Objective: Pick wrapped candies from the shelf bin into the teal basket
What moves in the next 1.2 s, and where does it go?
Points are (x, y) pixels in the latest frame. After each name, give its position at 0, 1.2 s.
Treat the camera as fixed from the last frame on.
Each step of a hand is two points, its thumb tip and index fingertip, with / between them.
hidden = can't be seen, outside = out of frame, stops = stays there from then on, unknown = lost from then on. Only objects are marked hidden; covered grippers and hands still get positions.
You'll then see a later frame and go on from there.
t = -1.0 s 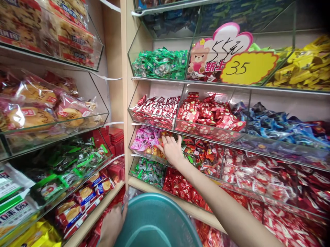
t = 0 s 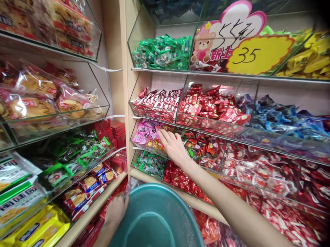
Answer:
bunch of gold and red wrapped candies: (163, 137) (154, 220)
right hand: (160, 143)/(158, 132) (157, 217)/(157, 215)

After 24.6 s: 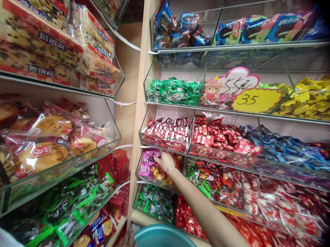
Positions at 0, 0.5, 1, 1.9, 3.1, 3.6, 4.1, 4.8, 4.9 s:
bunch of purple wrapped candies: (154, 156) (156, 157) (161, 160) outside outside outside stops
right hand: (154, 156)/(157, 150) (156, 159)/(158, 153) (159, 167)/(158, 158) outside outside outside outside (154, 217)/(152, 207) (151, 187)/(152, 174)

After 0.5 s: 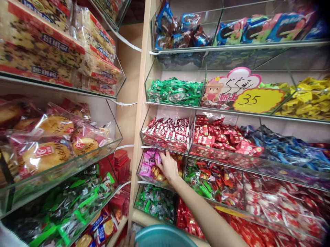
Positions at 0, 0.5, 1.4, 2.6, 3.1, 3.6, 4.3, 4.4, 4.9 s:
bunch of purple wrapped candies: (157, 157) (162, 160) outside outside outside stops
right hand: (157, 160)/(159, 153) (160, 167)/(159, 158) outside outside outside outside (155, 217)/(153, 208) (153, 187)/(153, 175) (154, 166)/(160, 156)

